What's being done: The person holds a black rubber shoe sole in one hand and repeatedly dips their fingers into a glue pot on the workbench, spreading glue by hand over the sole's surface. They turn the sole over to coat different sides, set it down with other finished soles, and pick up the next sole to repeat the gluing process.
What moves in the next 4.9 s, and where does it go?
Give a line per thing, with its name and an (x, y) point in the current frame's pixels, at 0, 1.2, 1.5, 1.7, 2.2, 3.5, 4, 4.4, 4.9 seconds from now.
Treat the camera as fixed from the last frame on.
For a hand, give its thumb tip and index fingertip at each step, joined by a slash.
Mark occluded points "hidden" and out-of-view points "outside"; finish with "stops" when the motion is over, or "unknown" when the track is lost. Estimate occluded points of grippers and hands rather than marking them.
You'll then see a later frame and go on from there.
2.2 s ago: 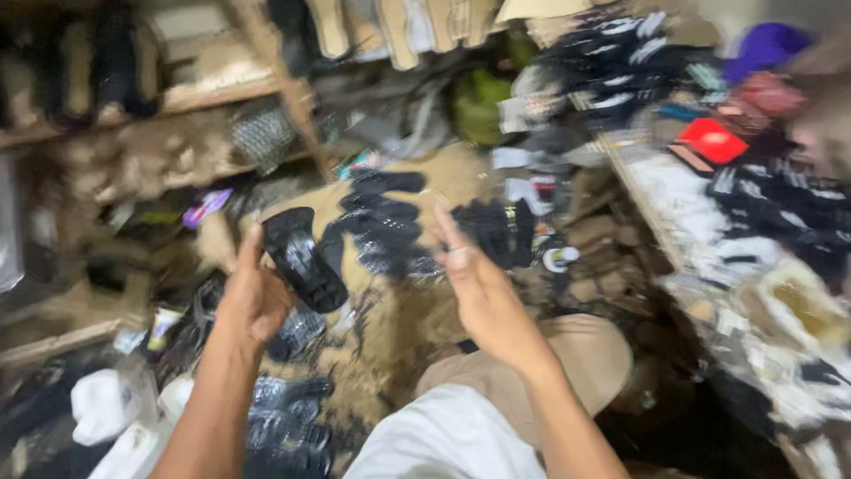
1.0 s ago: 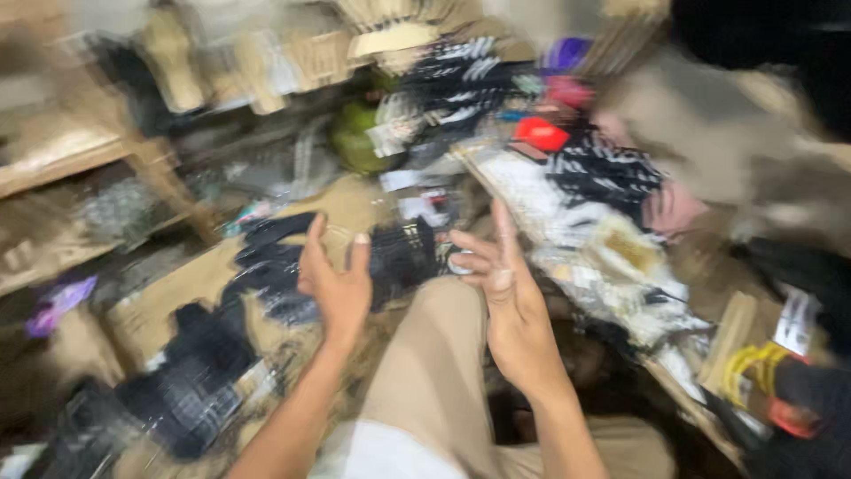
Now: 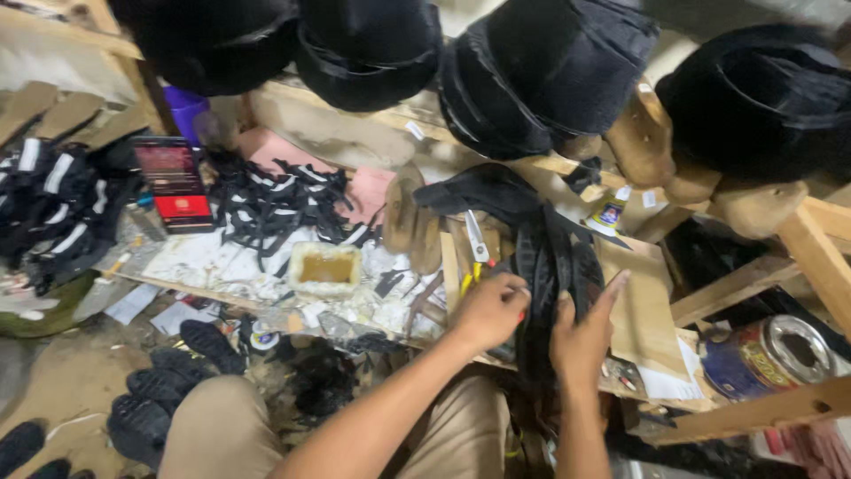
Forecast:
black rubber shoe sole: (536, 299) (313, 339) (280, 341) (274, 337) (256, 316) (288, 307) (214, 295) (183, 291) (261, 326)
left hand: (523, 292)/(520, 281) (296, 373)/(321, 336) (267, 387)/(283, 343) (262, 375)/(271, 333) (254, 328)/(263, 296) (280, 312)/(285, 276) (259, 315)/(198, 289) (246, 313)/(182, 294) (266, 305)/(218, 241)
right hand: (571, 296)/(625, 273) (342, 274)/(380, 209) (341, 290)/(333, 266) (342, 282)/(343, 269) (346, 281)/(347, 268) (368, 320)/(306, 306) (346, 351)/(299, 326) (326, 359)/(284, 344) (320, 352)/(359, 255)

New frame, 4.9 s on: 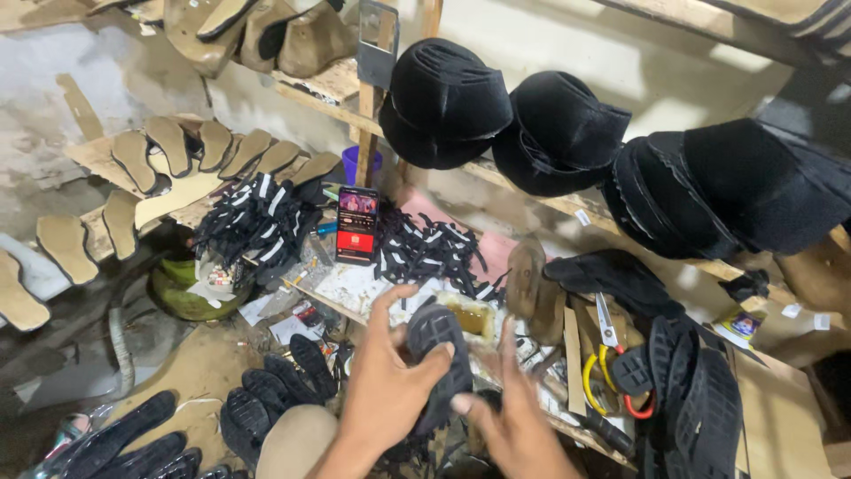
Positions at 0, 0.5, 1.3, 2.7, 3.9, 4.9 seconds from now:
black rubber shoe sole: (436, 366) (408, 396) (449, 409) (440, 389) (423, 360) (418, 286)
left hand: (441, 349)/(408, 286) (412, 412)/(395, 364) (439, 437)/(441, 365) (435, 424)/(438, 362) (434, 372)/(425, 322) (394, 342)/(361, 268)
right hand: (461, 400)/(512, 321) (468, 341)/(471, 318) (523, 383)/(482, 367) (494, 369)/(466, 341) (496, 410)/(472, 393) (468, 359)/(477, 332)

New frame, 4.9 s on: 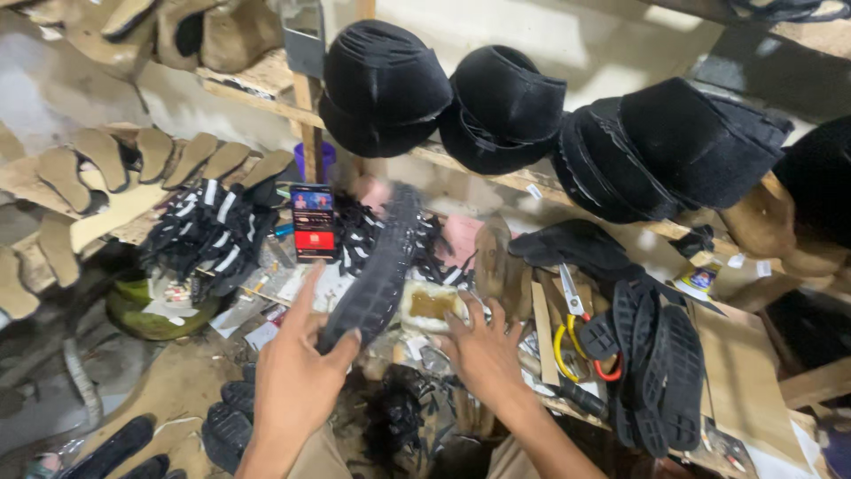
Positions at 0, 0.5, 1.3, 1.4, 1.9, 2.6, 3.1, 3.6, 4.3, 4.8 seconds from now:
black rubber shoe sole: (375, 277) (408, 384) (411, 366) (408, 368) (402, 367) (389, 376) (418, 384) (387, 373) (413, 378) (385, 389)
left hand: (355, 337)/(313, 265) (418, 342)/(422, 314) (406, 356)/(399, 310) (403, 356)/(398, 309) (398, 357)/(390, 316) (390, 382)/(378, 324) (413, 393)/(403, 325) (344, 342)/(394, 327) (360, 364)/(412, 346) (325, 359)/(380, 332)
right hand: (438, 344)/(446, 315) (468, 342)/(448, 314) (478, 368)/(437, 348) (482, 366)/(436, 356) (474, 378)/(427, 380) (448, 338)/(434, 328) (486, 361)/(422, 348) (447, 398)/(435, 325) (470, 372)/(410, 349) (448, 424)/(373, 412)

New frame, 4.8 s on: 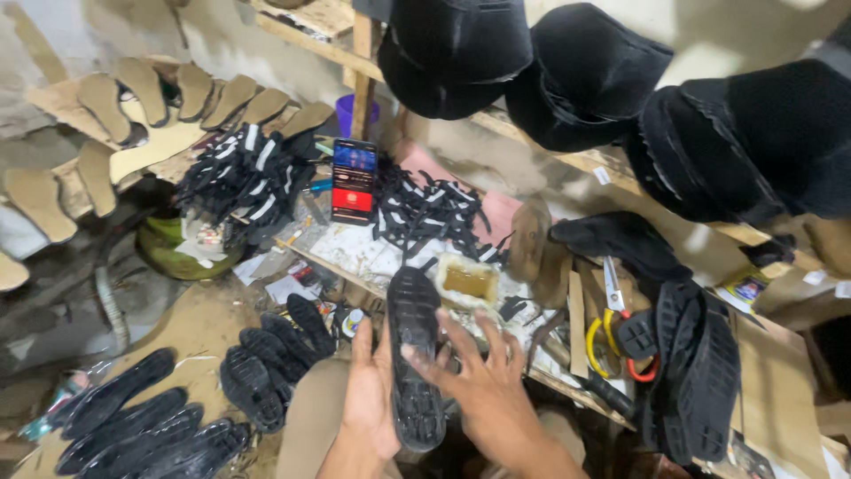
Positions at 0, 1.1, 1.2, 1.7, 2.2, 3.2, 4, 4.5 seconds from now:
black rubber shoe sole: (415, 359) (273, 376) (226, 380) outside hidden hidden hidden hidden
black rubber shoe sole: hidden hidden hidden hidden hidden (551, 355) (410, 359) (452, 342)
left hand: (358, 321)/(414, 301) (194, 363)/(261, 328) (149, 376)/(210, 346) outside outside (552, 365)/(546, 353) (410, 354)/(410, 317) (447, 348)/(455, 321)
right hand: (473, 402)/(401, 380) (339, 454)/(264, 454) (310, 440)/(235, 423) outside/(52, 435) (292, 447)/(285, 364) (567, 377)/(605, 326) (475, 291)/(475, 284) (508, 364)/(500, 322)

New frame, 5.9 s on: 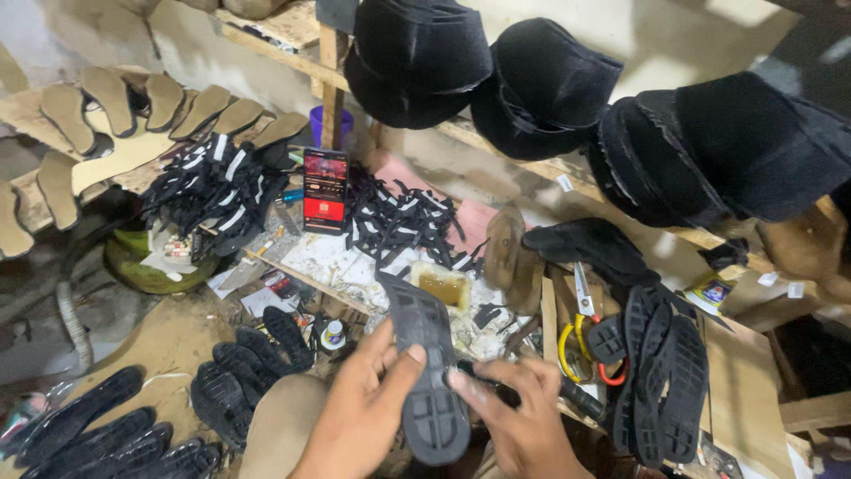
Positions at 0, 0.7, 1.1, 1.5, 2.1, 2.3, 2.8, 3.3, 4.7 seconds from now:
black rubber shoe sole: (425, 366) (387, 326) (407, 329) (432, 370) (404, 375) (405, 375) (443, 390) (393, 376) (403, 345)
left hand: (421, 354)/(427, 315) (410, 348)/(361, 297) (414, 369)/(385, 290) (439, 340)/(419, 291) (403, 392)/(396, 332) (404, 396)/(406, 336) (438, 412)/(441, 348) (396, 377)/(373, 344) (414, 363)/(413, 301)
right hand: (484, 404)/(456, 382) (472, 428)/(450, 391) (468, 406)/(451, 374) (446, 387)/(493, 320) (450, 309)/(452, 298) (468, 341)/(455, 323) (511, 368)/(457, 347) (446, 318)/(444, 294) (479, 360)/(453, 342)

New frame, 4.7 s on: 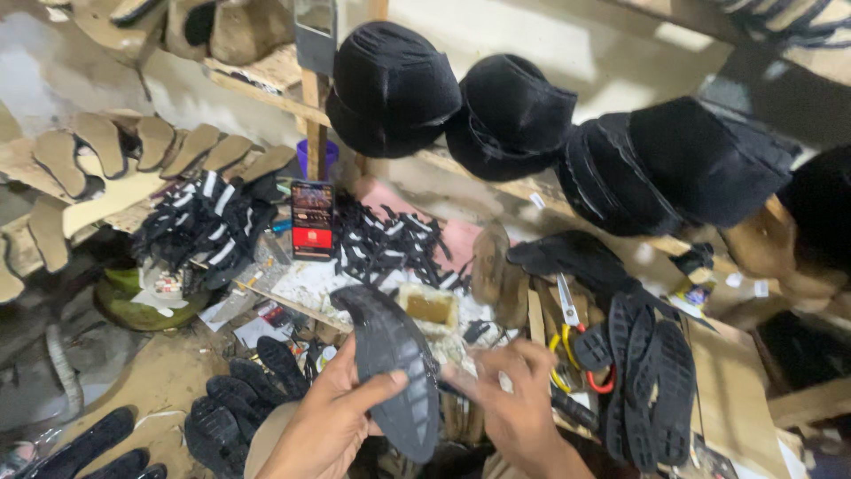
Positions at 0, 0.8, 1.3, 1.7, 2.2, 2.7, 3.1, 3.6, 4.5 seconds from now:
black rubber shoe sole: (392, 366) (365, 330) (360, 288) (408, 375) (435, 339) (396, 358) (373, 351) (381, 370) (402, 349)
left hand: (403, 382)/(401, 322) (395, 352)/(368, 309) (352, 324)/(330, 266) (424, 331)/(421, 294) (439, 326)/(441, 293) (393, 348)/(397, 304) (372, 341)/(372, 315) (386, 379)/(379, 323) (404, 350)/(387, 295)
right hand: (467, 376)/(439, 359) (467, 426)/(439, 386) (435, 341)/(440, 317) (472, 335)/(459, 306) (463, 353)/(484, 284) (468, 374)/(431, 364) (465, 359)/(433, 337) (441, 340)/(435, 335) (436, 416)/(464, 344)

